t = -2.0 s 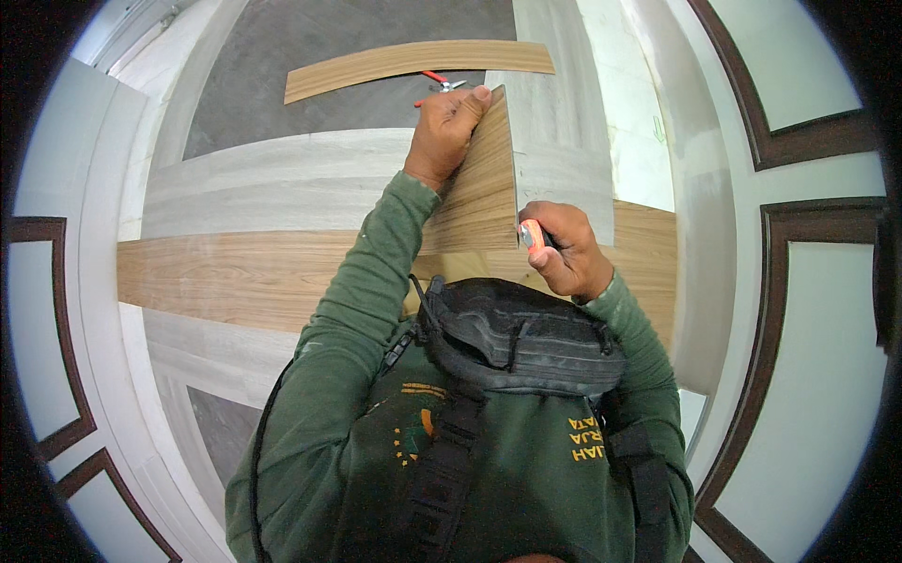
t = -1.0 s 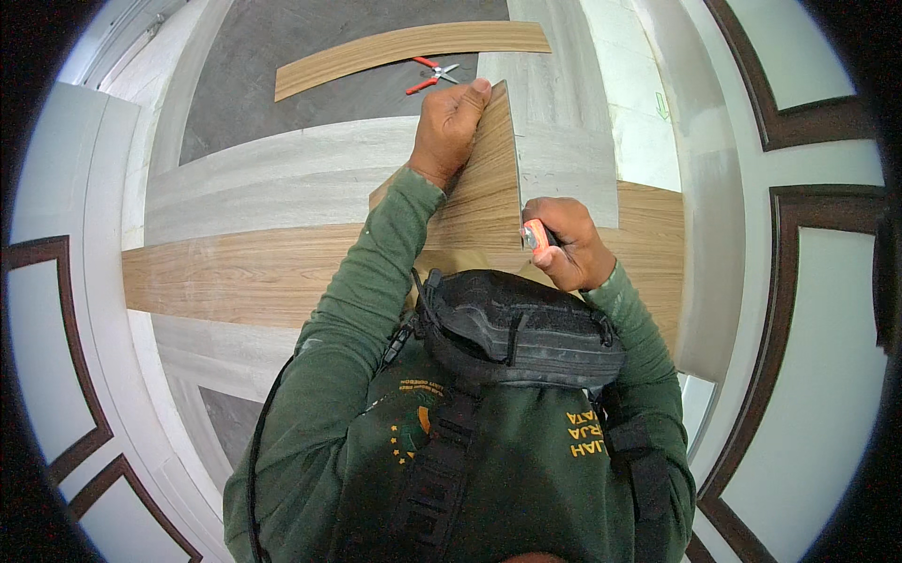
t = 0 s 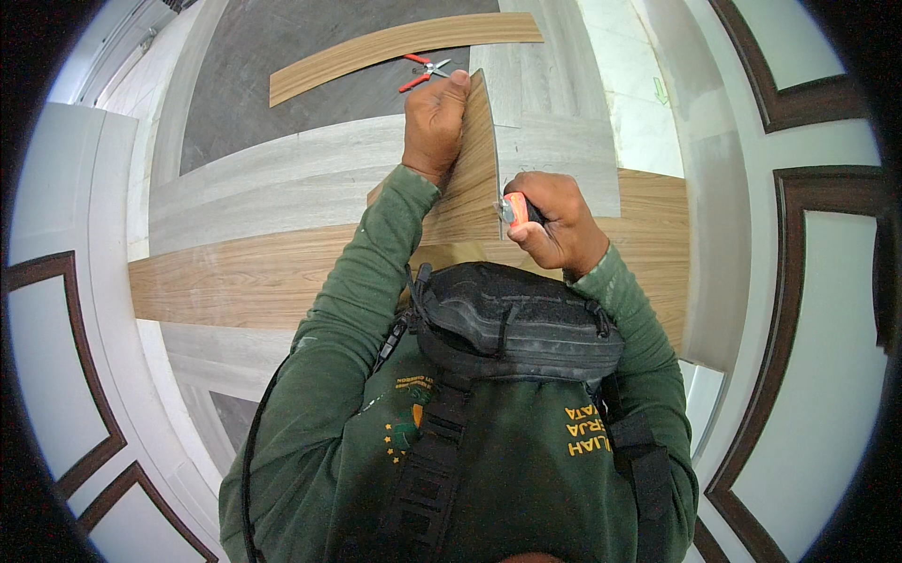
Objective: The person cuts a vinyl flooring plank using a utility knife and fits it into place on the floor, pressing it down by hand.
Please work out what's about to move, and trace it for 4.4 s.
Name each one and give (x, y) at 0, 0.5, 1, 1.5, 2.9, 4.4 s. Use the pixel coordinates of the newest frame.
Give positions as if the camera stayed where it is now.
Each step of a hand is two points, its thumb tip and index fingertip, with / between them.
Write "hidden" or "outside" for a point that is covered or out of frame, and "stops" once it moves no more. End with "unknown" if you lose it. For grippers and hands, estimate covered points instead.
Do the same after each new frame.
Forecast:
wide wood-grain vinyl plank: (465, 183) (468, 182) (472, 185) (485, 206) (483, 203) (492, 210)
red and black utility knife: (519, 208) (520, 200) (520, 184) (546, 134) (535, 193) (544, 207)
left hand: (463, 73)/(462, 112) (465, 74)/(464, 113) (473, 79)/(470, 114) (499, 102)/(494, 132) (496, 98)/(492, 138) (508, 106)/(504, 143)
right hand: (505, 233)/(513, 210) (506, 224)/(516, 202) (506, 202)/(516, 190) (543, 142)/(530, 153) (527, 207)/(526, 203) (536, 224)/(533, 210)

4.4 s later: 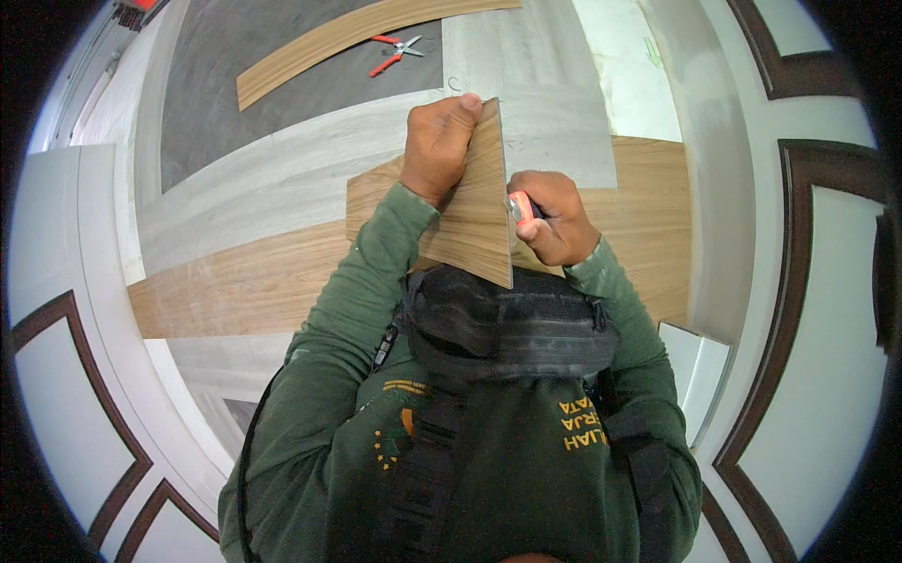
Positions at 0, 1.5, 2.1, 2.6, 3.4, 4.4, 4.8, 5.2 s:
red and black utility knife: (524, 208) (512, 177) (509, 168) (508, 163) (530, 178) (507, 149) (507, 141) (504, 135)
right hand: (515, 233)/(513, 209) (499, 197)/(506, 182) (495, 188)/(503, 174) (493, 184)/(501, 171) (524, 195)/(519, 185) (495, 167)/(501, 158) (492, 159)/(498, 151) (496, 149)/(500, 147)

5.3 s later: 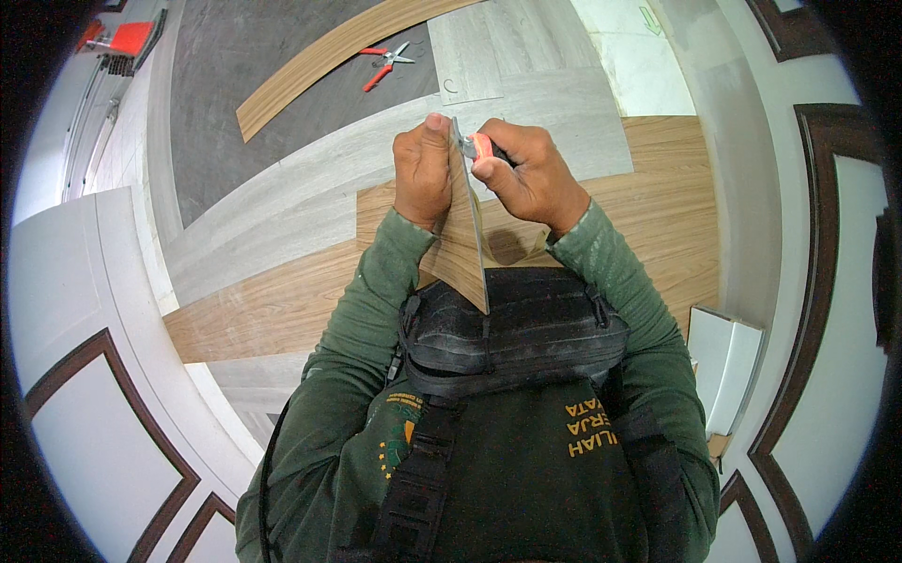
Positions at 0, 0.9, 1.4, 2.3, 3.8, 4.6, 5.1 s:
wide wood-grain vinyl plank: (452, 238) (454, 233) (465, 245) (453, 207) (461, 212) (465, 222) (461, 222)
red and black utility knife: (483, 146) (482, 129) (488, 81) (556, 228) (547, 228) (558, 243) (549, 227)
left hand: (431, 113)/(457, 153) (433, 106)/(457, 147) (474, 137)/(472, 166) (454, 92)/(456, 125) (477, 99)/(474, 126) (492, 108)/(486, 141) (486, 108)/(483, 138)
right hand: (472, 165)/(483, 159) (470, 147)/(480, 143) (478, 89)/(487, 101) (550, 245)/(553, 233) (535, 248)/(547, 232) (548, 260)/(557, 246) (537, 243)/(548, 228)

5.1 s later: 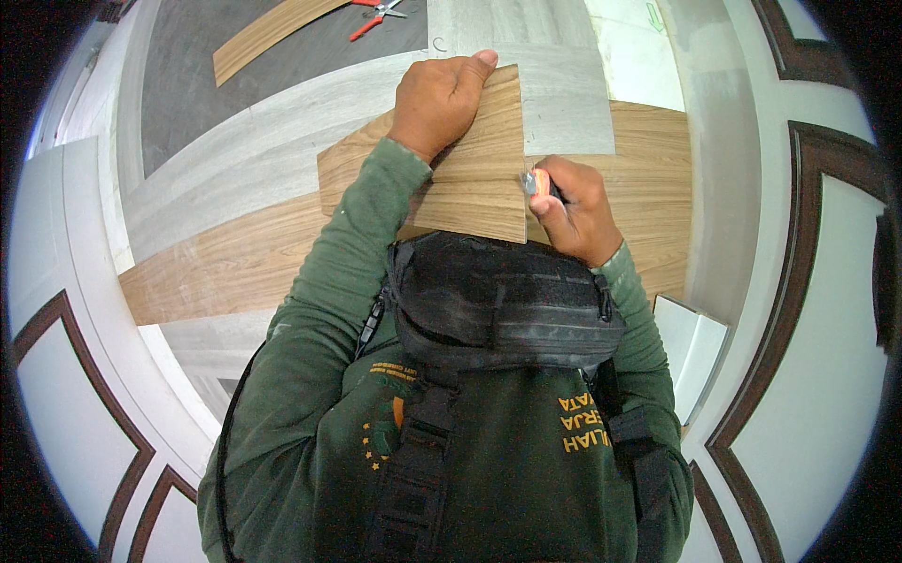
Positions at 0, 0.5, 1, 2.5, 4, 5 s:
wide wood-grain vinyl plank: (445, 170) (450, 174) (451, 174) (454, 178) (457, 177) (461, 183)
red and black utility knife: (541, 183) (547, 184) (546, 174) (554, 182) (557, 183) (563, 130)
left hand: (492, 54)/(479, 87) (504, 59)/(487, 86) (504, 61)/(486, 90) (514, 70)/(493, 97) (520, 74)/(497, 103) (525, 84)/(513, 103)
right hand: (528, 198)/(539, 185) (537, 201)/(543, 190) (534, 189)/(543, 181) (544, 193)/(550, 188) (548, 192)/(554, 186) (553, 137)/(555, 148)

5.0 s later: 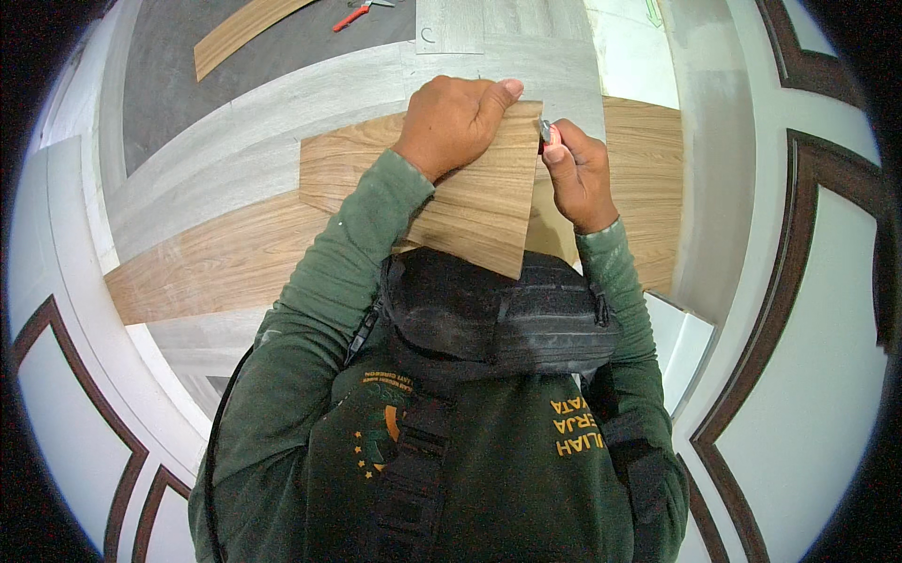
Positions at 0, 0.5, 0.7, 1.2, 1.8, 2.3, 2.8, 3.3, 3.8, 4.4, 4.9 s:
wide wood-grain vinyl plank: (443, 191) (440, 179) (440, 179) (441, 183) (443, 184) (438, 181) (438, 178) (437, 176) (437, 178) (430, 173) (425, 158)
red and black utility knife: (551, 137) (545, 192) (545, 176) (545, 162) (550, 176) (540, 163) (539, 149) (541, 132) (542, 119) (541, 99) (553, 160)
left hand: (512, 87)/(499, 105) (508, 74)/(486, 98) (509, 77)/(489, 98) (513, 84)/(491, 104) (511, 86)/(494, 103) (511, 81)/(492, 103) (507, 76)/(491, 103) (503, 73)/(479, 106) (505, 77)/(482, 109) (493, 73)/(473, 102) (481, 58)/(457, 85)
right hand: (540, 146)/(542, 155) (536, 205)/(540, 198) (536, 193)/(540, 189) (534, 177)/(540, 174) (544, 181)/(543, 184) (531, 174)/(537, 174) (528, 157)/(537, 163) (531, 138)/(538, 148) (532, 122)/(535, 134) (541, 89)/(530, 117) (572, 141)/(538, 160)

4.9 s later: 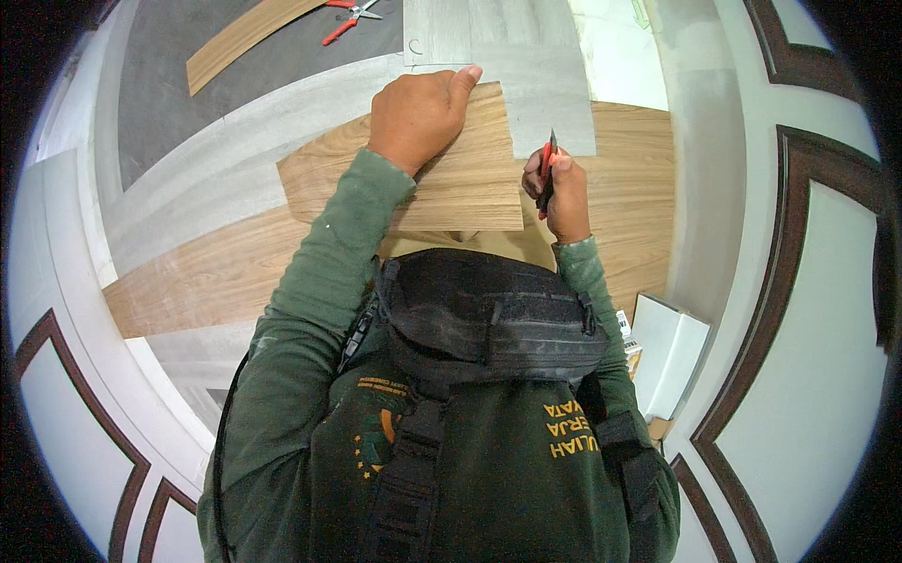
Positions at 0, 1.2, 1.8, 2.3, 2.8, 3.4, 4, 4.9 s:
wide wood-grain vinyl plank: (420, 172) (414, 192) (440, 178) (472, 148) (562, 75) (599, 78) stops
red and black utility knife: (547, 172) (565, 202) (544, 200) (601, 178) (588, 221) hidden hidden hidden
left hand: (474, 71)/(451, 98) (476, 84)/(447, 105) (489, 93)/(459, 102) (429, 107)/(399, 122) (561, 49)/(527, 51) (603, 53)/(575, 52) (602, 63)/(577, 56) (600, 85)/(594, 53)
right hand: (565, 153)/(532, 171) (590, 191)/(549, 187) (509, 207)/(515, 194) (590, 177)/(587, 175) (583, 223)/(598, 220) (607, 152)/(629, 152) stops

